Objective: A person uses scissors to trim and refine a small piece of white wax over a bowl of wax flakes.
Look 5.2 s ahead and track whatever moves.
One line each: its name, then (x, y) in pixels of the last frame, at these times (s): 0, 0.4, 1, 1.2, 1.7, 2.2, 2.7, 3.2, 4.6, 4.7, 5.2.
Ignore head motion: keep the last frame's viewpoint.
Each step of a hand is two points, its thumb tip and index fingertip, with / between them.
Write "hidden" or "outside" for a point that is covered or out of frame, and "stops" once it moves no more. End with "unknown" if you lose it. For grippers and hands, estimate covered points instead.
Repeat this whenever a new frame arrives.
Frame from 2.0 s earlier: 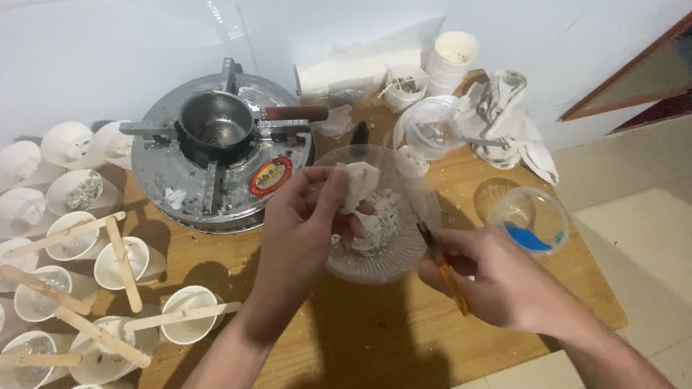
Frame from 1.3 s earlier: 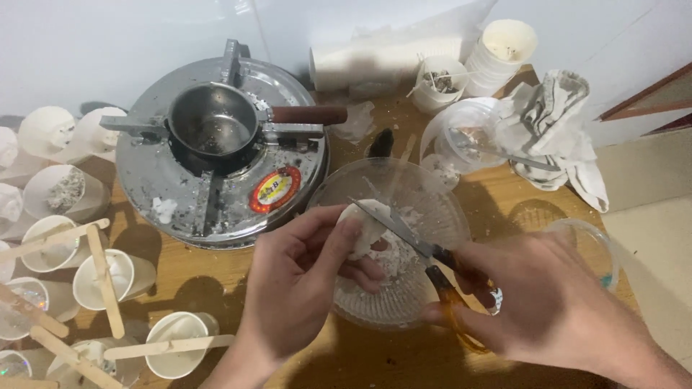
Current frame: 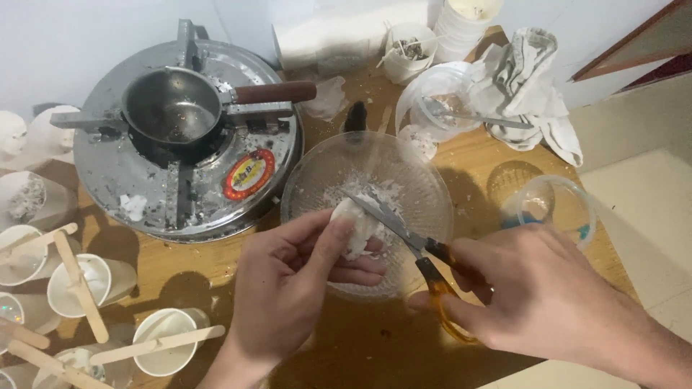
orange-handled scissors: (419, 249) (420, 249) (417, 253) (422, 251) (413, 260) (432, 258) (415, 277) (401, 265) (409, 260) (427, 254) (454, 257)
white wax disc: (355, 224) (342, 222) (343, 222) (341, 217) (346, 216) (364, 223) (362, 220) (350, 220) (341, 219) (350, 219) (345, 273)
clear plastic bowl of wax flakes: (367, 214) (367, 214) (367, 214) (367, 214) (367, 214) (367, 214) (367, 214) (367, 214) (367, 214) (368, 195) (371, 241)
left hand: (347, 223)/(372, 226) (339, 218)/(360, 222) (339, 220)/(360, 222) (336, 216)/(357, 218) (334, 216)/(357, 220) (366, 239)/(380, 229) (360, 225)/(368, 245) (362, 232)/(360, 278) (348, 222)/(354, 271) (359, 228)/(360, 273) (344, 297)/(327, 310)
right hand: (418, 302)/(487, 293) (424, 299)/(491, 303) (427, 290)/(456, 308) (417, 308)/(485, 303) (424, 308)/(446, 317) (430, 305)/(481, 311) (405, 331)/(446, 343) (385, 318)/(444, 329) (397, 298)/(421, 329) (422, 298)/(446, 322) (483, 281)/(517, 287)

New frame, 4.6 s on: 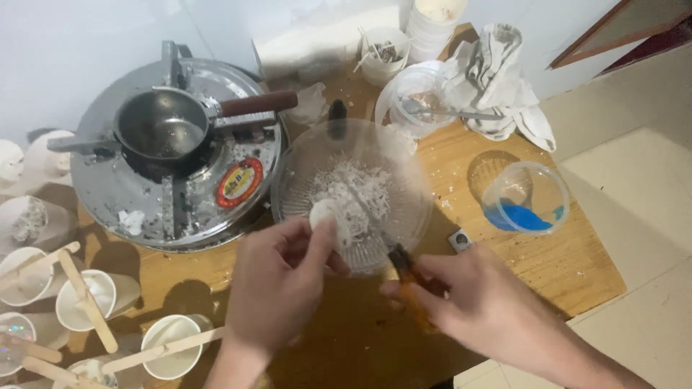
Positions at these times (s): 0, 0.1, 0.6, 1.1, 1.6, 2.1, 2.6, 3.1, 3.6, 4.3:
orange-handled scissors: (396, 254) (411, 247) (439, 248) (428, 295) (426, 323) (387, 339) (392, 345) (385, 340) (398, 337) (375, 344)
white wax disc: (328, 220) (336, 220) (337, 267) (307, 324) (322, 295) (314, 306) (315, 307) (312, 295) (317, 298) (316, 318)
clear plastic bowl of wax flakes: (351, 197) (353, 195) (359, 241) (347, 287) (341, 281) stops
left hand: (334, 222)/(344, 268) (345, 227)/(349, 270) (336, 292)/(321, 307) (305, 348)/(306, 366) (317, 325)/(336, 345) (323, 333)/(346, 355) (322, 319)/(331, 364) (312, 295)/(316, 340) (309, 296)/(331, 344) (306, 315)/(324, 341)
right hand: (387, 290)/(411, 317) (409, 288)/(433, 308) (467, 268)/(498, 271) (481, 290)/(462, 270) (444, 372)/(448, 370) outside/(411, 378) (418, 386)/(434, 386) (407, 382)/(426, 369) outside/(436, 383) (373, 375)/(417, 377)

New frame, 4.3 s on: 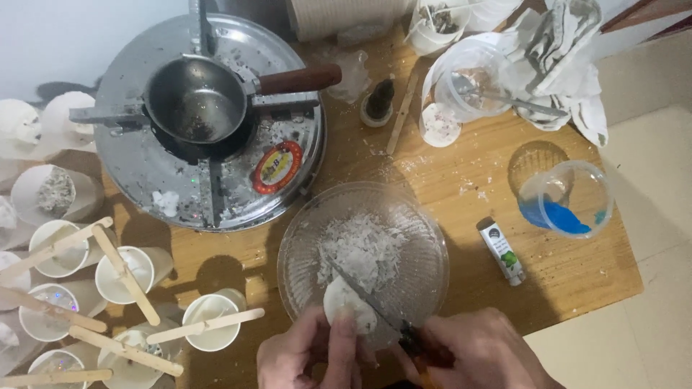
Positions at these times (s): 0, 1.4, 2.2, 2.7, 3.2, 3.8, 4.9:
orange-handled scissors: (402, 331) (439, 251) (501, 289) (470, 336) (426, 334) (424, 331) (420, 332)
white wax disc: (348, 305) (345, 291) (368, 298) stops
left hand: (347, 311)/(362, 334) (348, 291)/(326, 322) (385, 273)/(383, 259) (352, 266)/(354, 282) (359, 261)/(363, 275) (363, 259)/(364, 272) (372, 266)/(370, 276)
right hand: (399, 358)/(441, 365) (534, 259)/(528, 279) (539, 310)/(558, 293) (436, 371)/(479, 369) (424, 381)/(458, 387) (414, 378)/(431, 388) (398, 371)/(459, 376)

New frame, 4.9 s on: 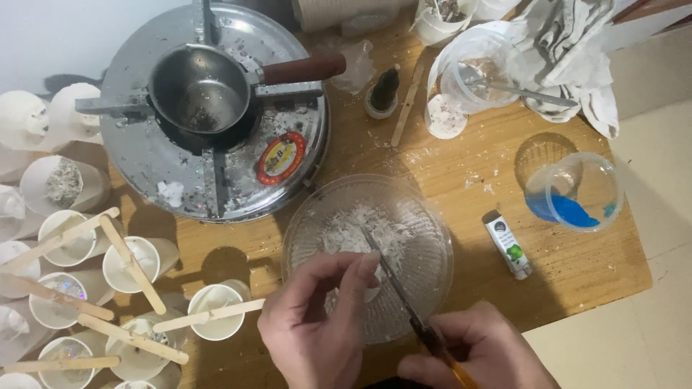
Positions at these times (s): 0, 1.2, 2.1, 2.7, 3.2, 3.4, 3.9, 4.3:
orange-handled scissors: (418, 324) (414, 328) (417, 328) (418, 333) (410, 331) (408, 330) (406, 334) (408, 338)
left hand: (369, 256)/(367, 266) (359, 254)/(359, 268) (367, 257)/(348, 235) (361, 251)/(380, 253) (355, 244)/(378, 248) (347, 241)/(371, 244) (344, 250)/(366, 259) (342, 257)/(374, 274)
right hand: (396, 362)/(457, 367) (411, 370)/(436, 381) (392, 369)/(467, 371) (422, 368)/(457, 378) (419, 366)/(438, 381) (409, 367)/(422, 376) (409, 362)/(447, 377) (418, 370)/(456, 371)

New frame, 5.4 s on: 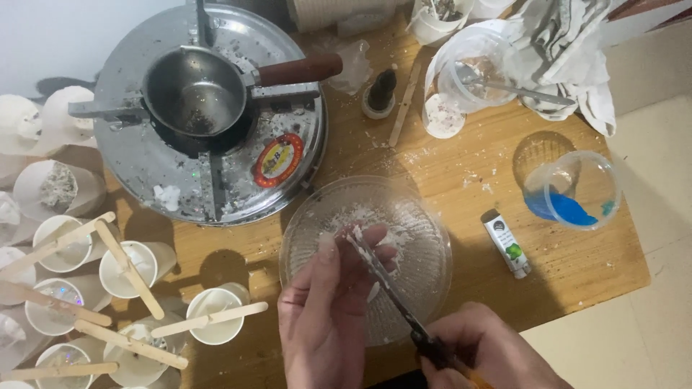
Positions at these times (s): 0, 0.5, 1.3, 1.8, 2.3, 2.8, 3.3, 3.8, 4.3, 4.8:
orange-handled scissors: (419, 333) (427, 323) (430, 325) (433, 320) (434, 325) (436, 322) (436, 311) (439, 307) (480, 309) (487, 301)
left hand: (326, 246)/(360, 237) (348, 246)/(354, 240) (349, 242)/(370, 235) (338, 240)/(375, 232) (339, 240)/(370, 222) (346, 237)/(371, 220) (338, 242)/(364, 222) (337, 239)/(366, 218) (358, 250)/(371, 219) (387, 260)/(378, 240)
right hand: (429, 368)/(427, 347) (438, 360)/(432, 336) (414, 366)/(482, 360) (412, 358)/(485, 357) (424, 369)/(489, 360) (409, 360)/(474, 356) (421, 340)/(479, 344) (438, 333)/(493, 337) (462, 350)/(517, 342) (475, 335)/(527, 326)

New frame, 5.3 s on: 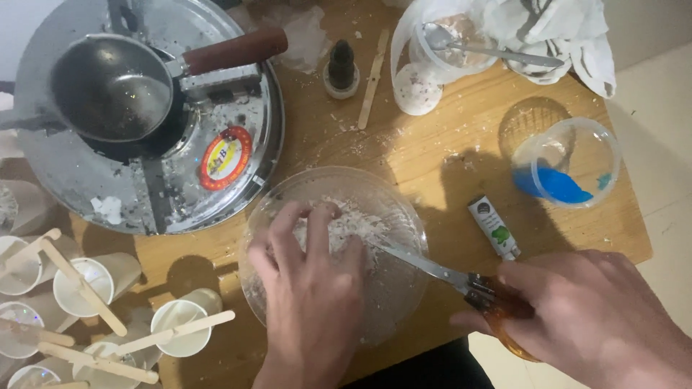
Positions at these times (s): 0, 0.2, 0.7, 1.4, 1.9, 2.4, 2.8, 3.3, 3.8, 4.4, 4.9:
orange-handled scissors: (474, 287) (473, 284) (448, 314) (417, 317) (420, 323) (427, 337) (437, 341) (432, 323) (422, 324) (423, 320) (421, 314)
left hand: (343, 249)/(347, 257) (353, 246)/(355, 262) (325, 267)/(332, 272) (337, 271)/(341, 272) (330, 287)/(333, 298) (340, 296)/(308, 236) (353, 311)/(357, 295) (353, 284)/(358, 249) (320, 251)/(359, 235) (354, 253)/(355, 242) (329, 249)/(350, 238)
right hand: (461, 321)/(529, 316) (465, 317)/(527, 308) (422, 365)/(471, 354) (391, 361)/(472, 346) (421, 373)/(471, 356) (413, 387)/(468, 376) (445, 383)/(456, 366) outside/(490, 380) (472, 361)/(448, 367) outside/(478, 388) (442, 382)/(475, 382)

